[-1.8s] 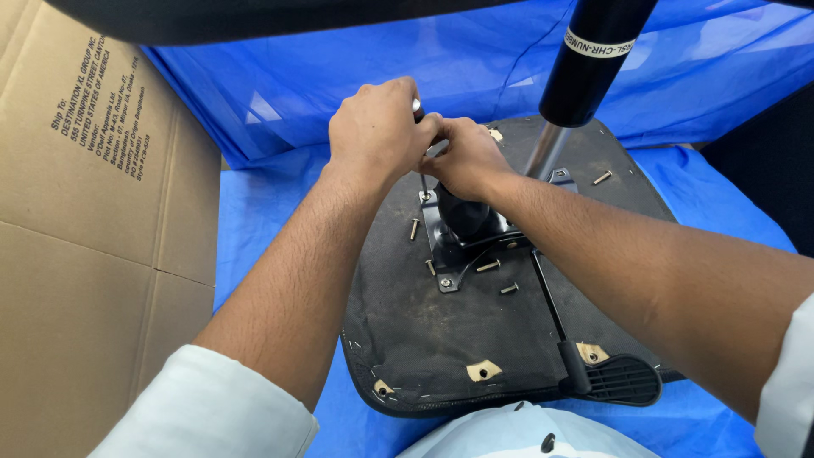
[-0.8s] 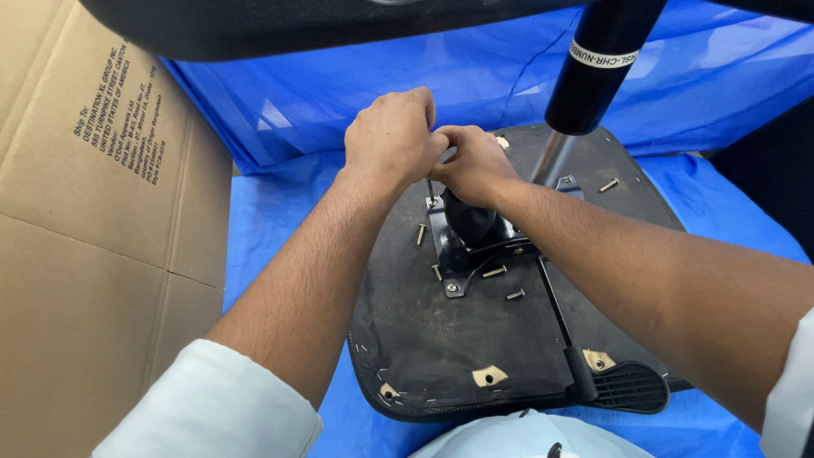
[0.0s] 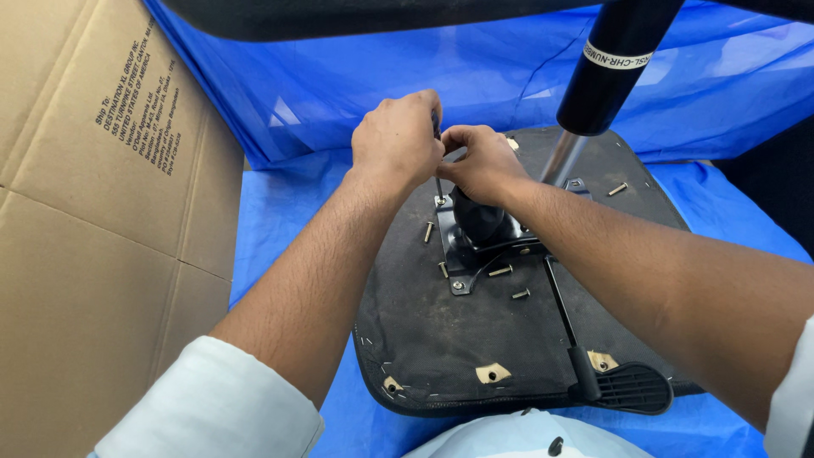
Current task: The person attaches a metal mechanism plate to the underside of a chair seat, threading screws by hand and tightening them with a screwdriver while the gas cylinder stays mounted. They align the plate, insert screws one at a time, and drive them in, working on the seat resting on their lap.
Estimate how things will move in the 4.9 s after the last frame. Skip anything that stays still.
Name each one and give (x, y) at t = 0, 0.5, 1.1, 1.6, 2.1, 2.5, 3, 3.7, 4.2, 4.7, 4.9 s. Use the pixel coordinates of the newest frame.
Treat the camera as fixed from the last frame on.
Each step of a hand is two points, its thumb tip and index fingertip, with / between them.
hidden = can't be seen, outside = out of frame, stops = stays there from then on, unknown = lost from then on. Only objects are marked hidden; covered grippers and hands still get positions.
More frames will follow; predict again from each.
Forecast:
red and black screwdriver: (436, 137) (380, 135) (374, 171) (385, 174) (393, 168) (376, 185) (381, 217) stops
silver screw: (429, 232) (429, 232) (429, 232) (423, 252) (416, 275) (583, 238) (590, 181) (564, 181) (562, 182) (561, 188) (560, 189)
left hand: (430, 145)/(428, 125) (387, 128)/(365, 123) (381, 167)/(363, 163) (394, 168)/(374, 163) (403, 164)/(383, 161) (385, 168)/(365, 174) (390, 204)/(367, 207) (391, 203)/(369, 207) (390, 202)/(369, 207) (385, 205)/(362, 214) (388, 200)/(363, 208)
right hand: (432, 170)/(435, 156) (422, 214)/(424, 205) (438, 267)/(409, 237) (431, 267)/(405, 233) (429, 282)/(410, 277) (601, 246)/(601, 231) (597, 181)/(601, 170) (571, 178)/(568, 169) (573, 181)/(569, 173) (573, 188)/(571, 182) (568, 191)/(568, 185)

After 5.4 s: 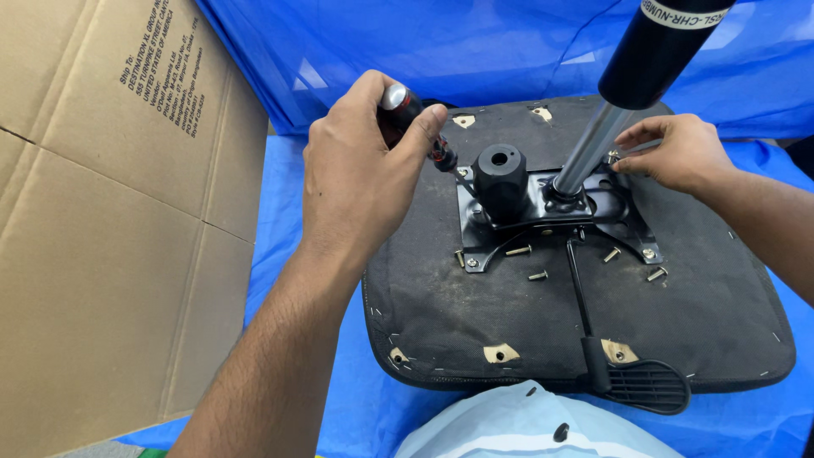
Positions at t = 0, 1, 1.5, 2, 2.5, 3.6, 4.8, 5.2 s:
red and black screwdriver: (422, 135) (635, 176) (708, 103) (686, 68) (636, 118) (629, 119) (642, 115) (689, 65)
left hand: (439, 108)/(407, 129) (633, 203)/(591, 158) (535, 341)/(541, 294) (532, 330)/(537, 290) (531, 328)/(536, 290) (530, 326)/(534, 289) (564, 289)/(557, 274) (688, 144)/(680, 117)
right hand: (615, 167)/(620, 145) (620, 212)/(621, 187) (678, 117)/(690, 109) (650, 76)/(659, 75) (639, 80)/(646, 77) (624, 83)/(632, 70) (635, 86)/(641, 82) (648, 100)/(654, 87)

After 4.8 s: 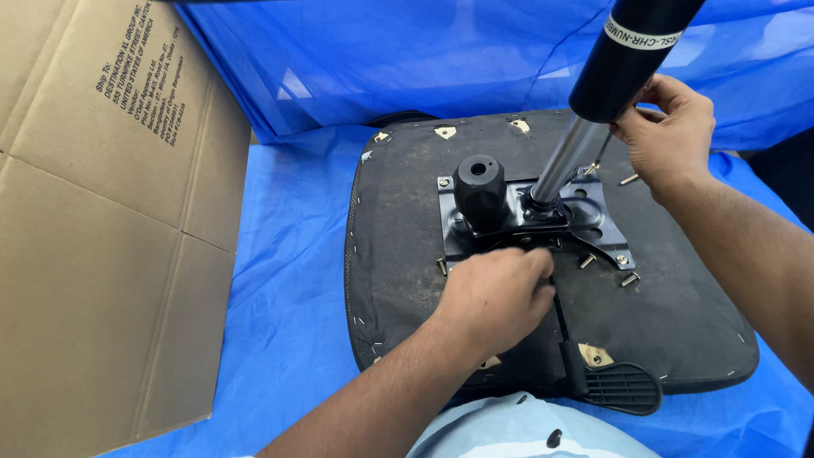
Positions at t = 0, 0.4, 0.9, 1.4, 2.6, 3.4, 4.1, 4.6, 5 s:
red and black screwdriver: (617, 127) (656, 82) (604, 142) hidden hidden (635, 90) (656, 85) (654, 80) (645, 86)
left hand: (546, 293)/(539, 279) (654, 154)/(646, 129) (736, 101)/(660, 60) (650, 100)/(625, 134) (657, 90)/(627, 105) (653, 93)/(631, 103) (665, 101)/(640, 100) (662, 100)/(631, 100) (653, 104)/(624, 110)
right hand: (609, 100)/(615, 96) (622, 113)/(628, 101) (623, 117)/(626, 116) (633, 110)/(632, 121) (606, 129)/(621, 116) (611, 122)/(621, 115) (632, 128)/(649, 122) (631, 129)/(640, 120) (624, 124)/(628, 114)

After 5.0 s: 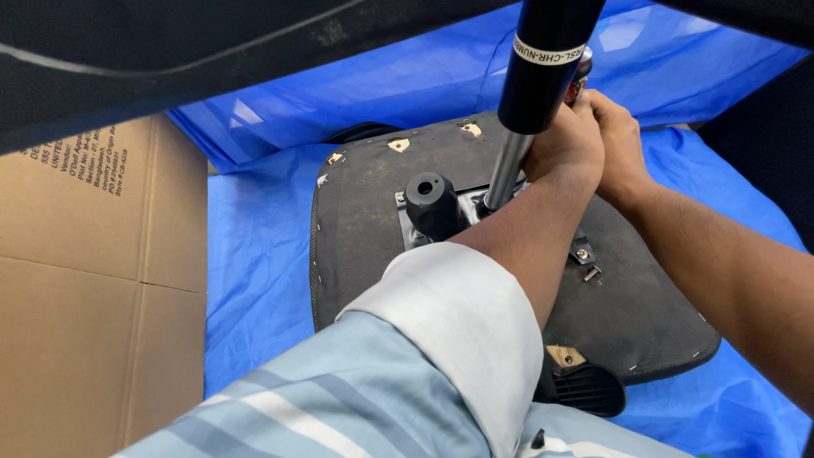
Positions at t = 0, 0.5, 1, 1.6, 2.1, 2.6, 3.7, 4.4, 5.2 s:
red and black screwdriver: (579, 80) (577, 82) (575, 78) (580, 77) (571, 89) (573, 84) (593, 95) (577, 91) (580, 88)
left hand: (588, 97)/(563, 105) (590, 98)/(566, 106) (581, 105)/(565, 101) (590, 101)/(567, 85) (586, 103)/(565, 112) (576, 101)/(566, 121) (420, 298)/(411, 259) stops
right hand: (564, 120)/(567, 109) (576, 110)/(581, 118) (556, 135)/(561, 103) (561, 135)/(566, 114) (573, 114)/(571, 120) (557, 113)/(554, 102) (562, 115)/(582, 93) (549, 105)/(563, 94) (561, 107)/(570, 95)

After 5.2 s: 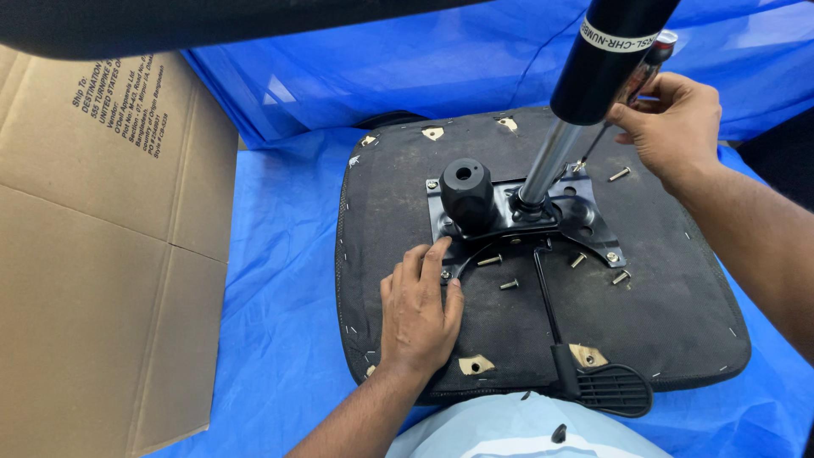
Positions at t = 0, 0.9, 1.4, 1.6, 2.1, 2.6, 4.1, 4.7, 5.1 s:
red and black screwdriver: (632, 89) (636, 83) (648, 81) (651, 82) (650, 83) (655, 91) (644, 82) (639, 79) (635, 91)
right hand: (610, 107)/(621, 96) (609, 99)/(624, 91) (615, 95)/(643, 68) (637, 90)/(646, 70) (613, 85)/(665, 55) (628, 83)/(679, 69) (613, 60)/(662, 46) (611, 62)/(655, 52) (649, 44)/(639, 41)

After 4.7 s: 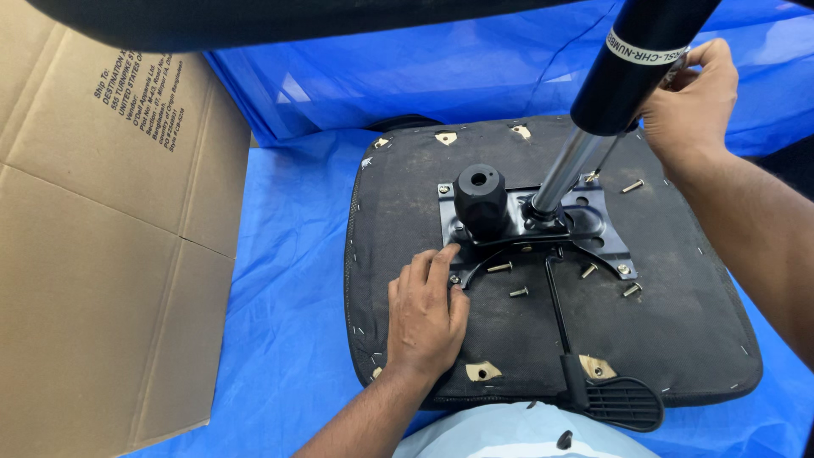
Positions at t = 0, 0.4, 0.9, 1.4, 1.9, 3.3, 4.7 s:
red and black screwdriver: (653, 92) (647, 103) (657, 92) (657, 93) (642, 104) (648, 106) (648, 110)
right hand: (624, 74)/(669, 66) (664, 58)/(654, 55) (624, 65)/(665, 47) (619, 74)/(662, 60) (628, 78)/(648, 72) (654, 73)/(651, 66) (642, 77)/(654, 65)

